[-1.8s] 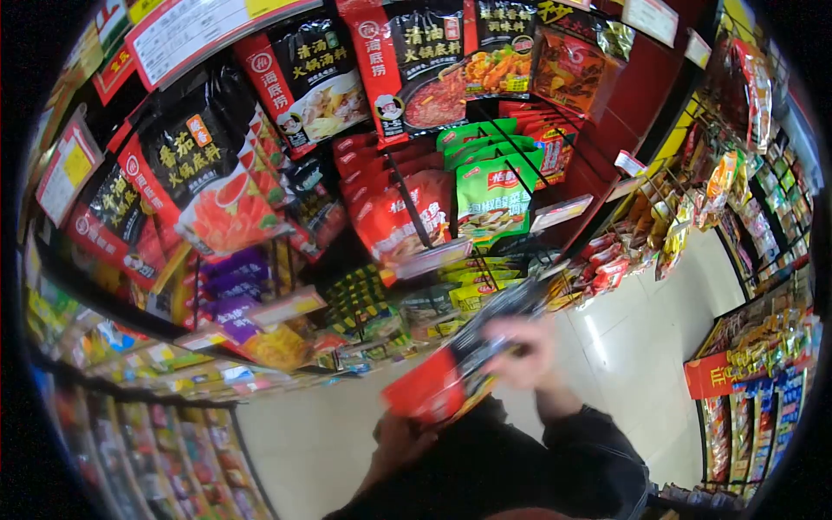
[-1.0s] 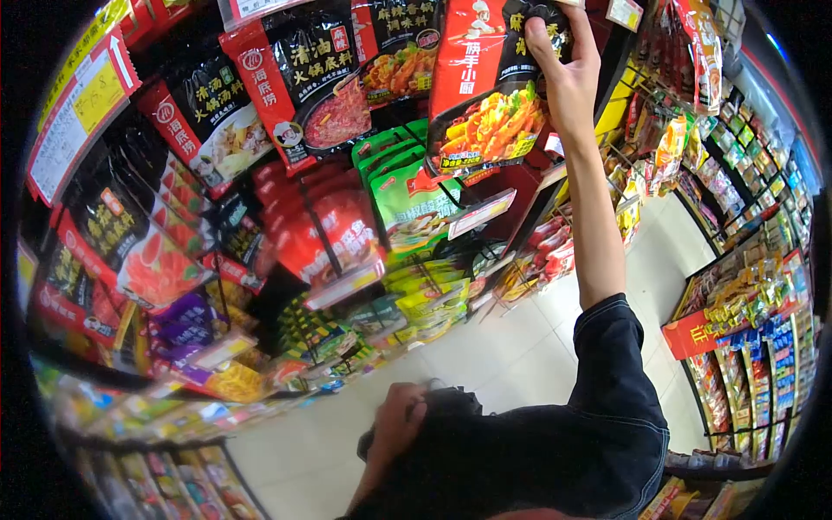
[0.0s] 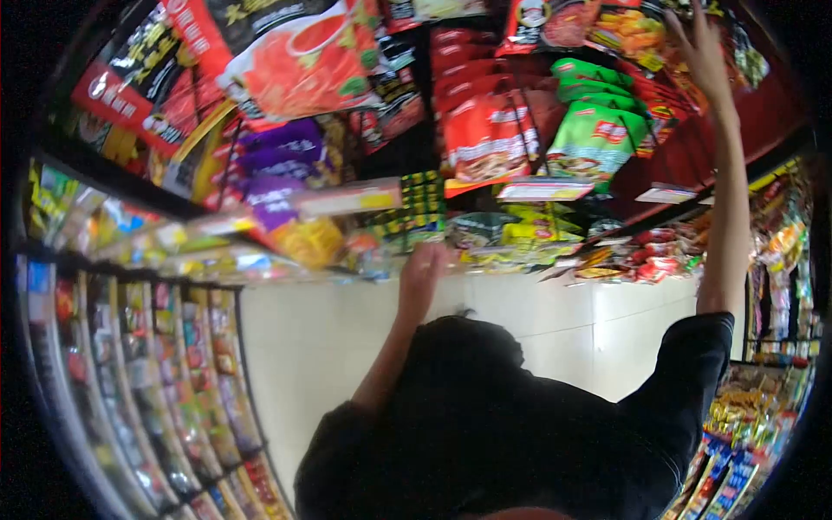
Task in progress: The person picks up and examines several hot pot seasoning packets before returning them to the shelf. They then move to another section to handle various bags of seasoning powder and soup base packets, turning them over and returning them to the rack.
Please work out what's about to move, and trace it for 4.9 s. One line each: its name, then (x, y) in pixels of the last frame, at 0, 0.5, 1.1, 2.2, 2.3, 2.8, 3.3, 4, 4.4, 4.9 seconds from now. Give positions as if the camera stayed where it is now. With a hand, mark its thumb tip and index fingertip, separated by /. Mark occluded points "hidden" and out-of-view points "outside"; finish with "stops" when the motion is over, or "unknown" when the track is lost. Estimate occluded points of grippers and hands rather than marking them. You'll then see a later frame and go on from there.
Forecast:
red and black stir-fry seasoning packet: (637, 23) (643, 4) stops
red and black clear-oil hot pot base packet: (387, 101) (387, 101) (387, 140) (376, 253) (377, 255) (383, 243) (379, 242) (428, 284) (654, 216) (684, 138)
left hand: (441, 255)/(443, 252) (388, 147)/(388, 143) (388, 195)/(381, 183) (377, 319)/(363, 293) (377, 317)/(362, 294) (390, 304)/(375, 283) (395, 298)/(384, 272) (415, 357)/(413, 333) (428, 350)/(433, 344) unknown
right hand: (653, 18)/outside (622, 281)/(607, 291) (578, 311)/(570, 322) (544, 308)/(532, 309) (546, 312)/(533, 310) (527, 281)/(514, 280) (416, 289)/(440, 223) (449, 314)/(456, 273) (672, 269)/(711, 210) (713, 155)/(741, 89)

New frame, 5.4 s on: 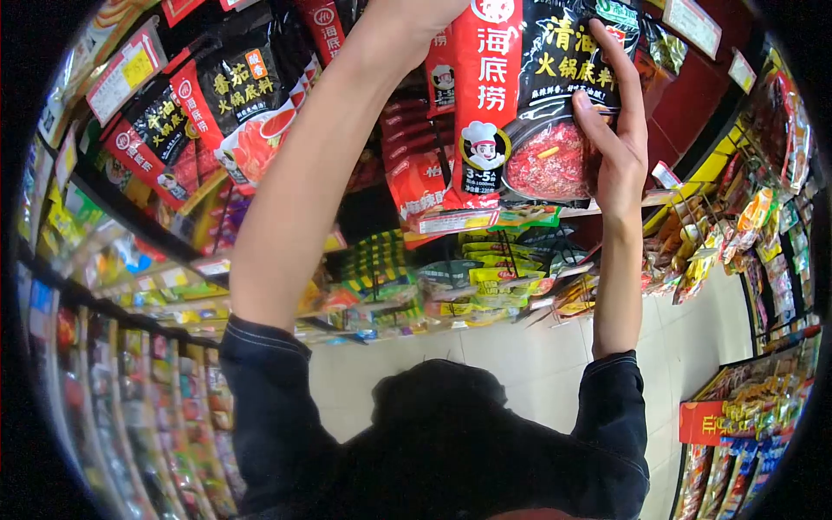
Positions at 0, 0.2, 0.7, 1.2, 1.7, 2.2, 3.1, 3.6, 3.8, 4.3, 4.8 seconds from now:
red and black clear-oil hot pot base packet: (546, 94) (543, 91) (515, 89) (475, 56) (484, 46) stops
red and black beef-tallow hot pot base packet: (349, 163) (349, 163) (349, 163) (349, 163) (349, 163) (354, 180) (363, 327) (221, 283) (173, 232) (165, 190) (179, 186)
left hand: outside outside outside (449, 337)/(454, 338) (351, 204)/(357, 200) (353, 225)/(358, 219) (400, 389)/(409, 391) (119, 275)/(119, 256) (102, 241)/(86, 216) (102, 197)/(85, 169) (114, 193)/(95, 163)
right hand: (581, 93)/(597, 30) (578, 103)/(590, 33) (541, 91)/(548, 33) (489, 54)/(498, 13) (602, 277)/(597, 254) (504, 346)/(495, 341) (407, 317)/(415, 275) (245, 282)/(222, 246) (166, 218)/(147, 189) (134, 186)/(124, 151) (142, 186)/(132, 149)

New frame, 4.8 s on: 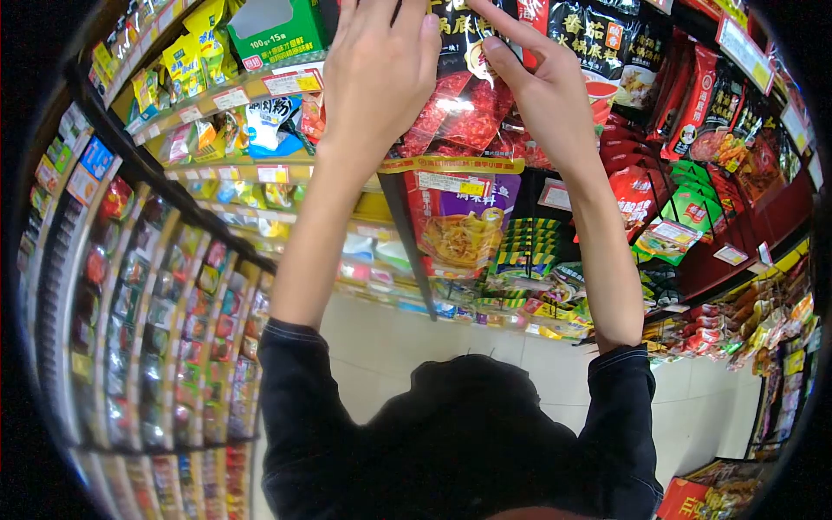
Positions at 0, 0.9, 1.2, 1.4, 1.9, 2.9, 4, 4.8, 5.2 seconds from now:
red and black tomato hot pot base packet: (540, 149) (540, 149) (540, 149) (540, 149) (540, 149) (558, 211) (545, 317) (597, 96) (572, 80)
left hand: (438, 20)/outside (415, 192)/(435, 180) (456, 340)/(460, 342) (409, 363)/(413, 363) (409, 406)/(411, 405) (410, 378)/(411, 376) (509, 285)/(502, 271) outside outside
right hand: (490, 43)/(482, 0) (545, 280)/(537, 269) (565, 199)/(552, 192) (564, 172)/(552, 179) (558, 165)/(545, 174) (582, 252)/(564, 239) (582, 355)/(571, 334) (613, 224)/(585, 196) (596, 279)/(578, 261)

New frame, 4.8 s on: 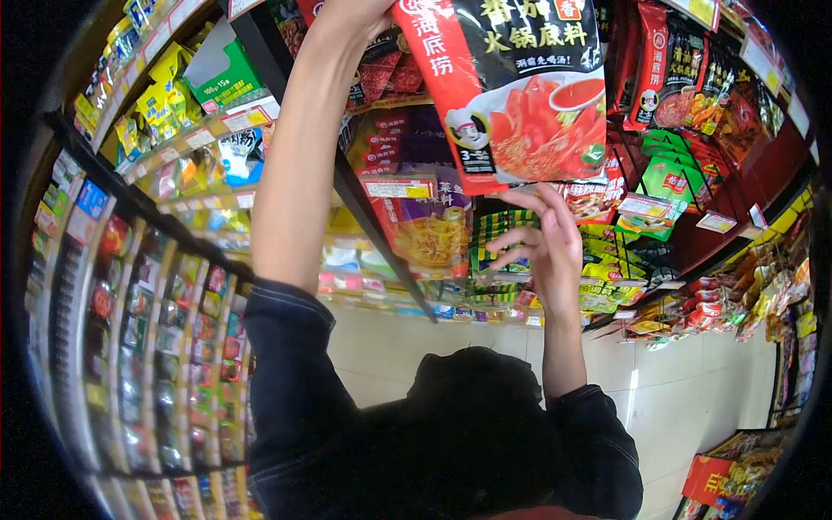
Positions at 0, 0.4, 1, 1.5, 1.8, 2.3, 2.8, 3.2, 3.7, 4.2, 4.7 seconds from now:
red and black tomato hot pot base packet: (514, 78) (488, 68) (486, 81) (490, 69) (493, 61) stops
left hand: outside outside outside outside outside (528, 308)/(528, 305) (576, 343)/(572, 341) (593, 343)/(585, 343) (558, 341)/(548, 346) (477, 380)/(465, 378) (469, 383)/(465, 378)
right hand: (555, 207)/(527, 183) (549, 267)/(530, 250) (557, 284)/(539, 280) (564, 294)/(550, 292) (559, 299)/(545, 295) (554, 331)/(542, 327) (590, 349)/(571, 355) (609, 344)/(588, 355) (569, 345)/(556, 361) (484, 373)/(466, 380) (473, 379)/(466, 387)

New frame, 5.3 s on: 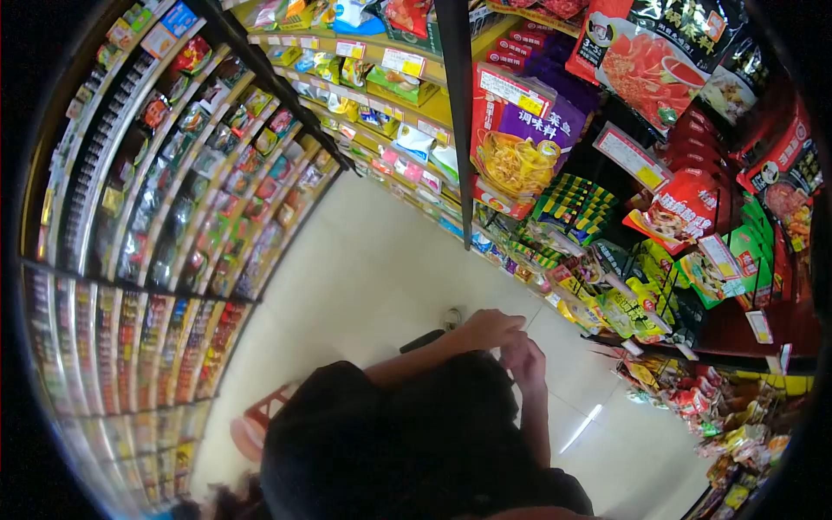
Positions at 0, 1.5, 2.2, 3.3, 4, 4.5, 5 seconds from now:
blue and white meat tenderizer bag: (356, 16) (356, 16) (370, 6) (275, 107) (321, 70) (342, 69) (342, 68)
yellow and green chicken bouillon bag: (352, 71) (352, 71) (352, 71) (340, 71) (331, 105) (332, 10) (326, 2)
left hand: (520, 335)/(510, 328) (329, 190)/(328, 193) (321, 131)/(317, 136) (257, 113)/(266, 105) (305, 66)/(312, 57) (330, 62)/(323, 50) (318, 62)/(318, 54)
right hand: (528, 334)/(512, 336) (325, 43)/(326, 25) (365, 20)/(369, 12) (312, 70)/(324, 53) (296, 117)/(329, 108) (323, 36)/(341, 12) (341, 18)/outside

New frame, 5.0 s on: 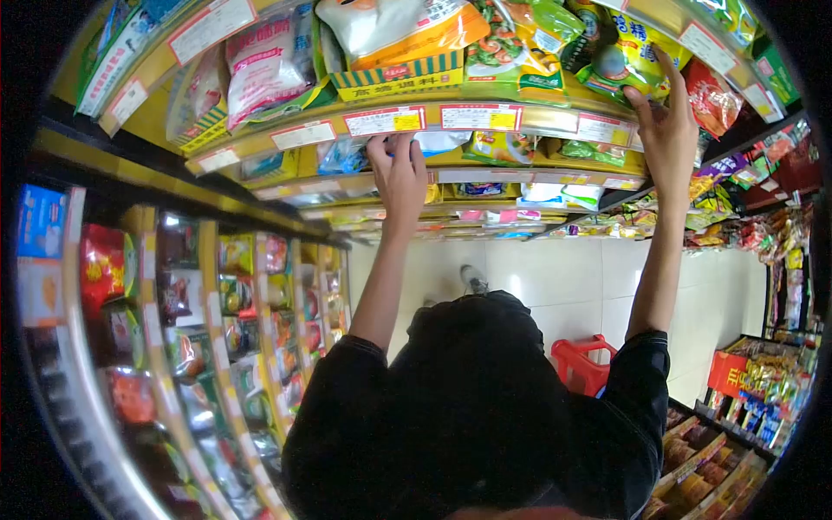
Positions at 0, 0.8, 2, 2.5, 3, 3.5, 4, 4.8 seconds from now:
light blue clear seasoning bag: (342, 156) (354, 150) (353, 215) (279, 278) (240, 274) (250, 73) (288, 65) (272, 76)
pink and white seasoning bag: (270, 65) (270, 65) (270, 65) (270, 65) (249, 81) (359, 267) (317, 165) (320, 172)
left hand: (418, 145)/(413, 129) (360, 159)/(329, 143) (358, 230)/(337, 222) (287, 288)/(276, 285) (247, 288)/(236, 281) (242, 95)/(220, 90) (263, 52)/(232, 25) (290, 121)/(271, 100)
right hand: (628, 88)/(655, 51) (630, 108)/(656, 70) (638, 117)/(677, 92) (356, 139)/(318, 123) (262, 71)/(239, 52) (411, 269)/(391, 257) (339, 164)/(326, 152) (400, 223)/(389, 192)

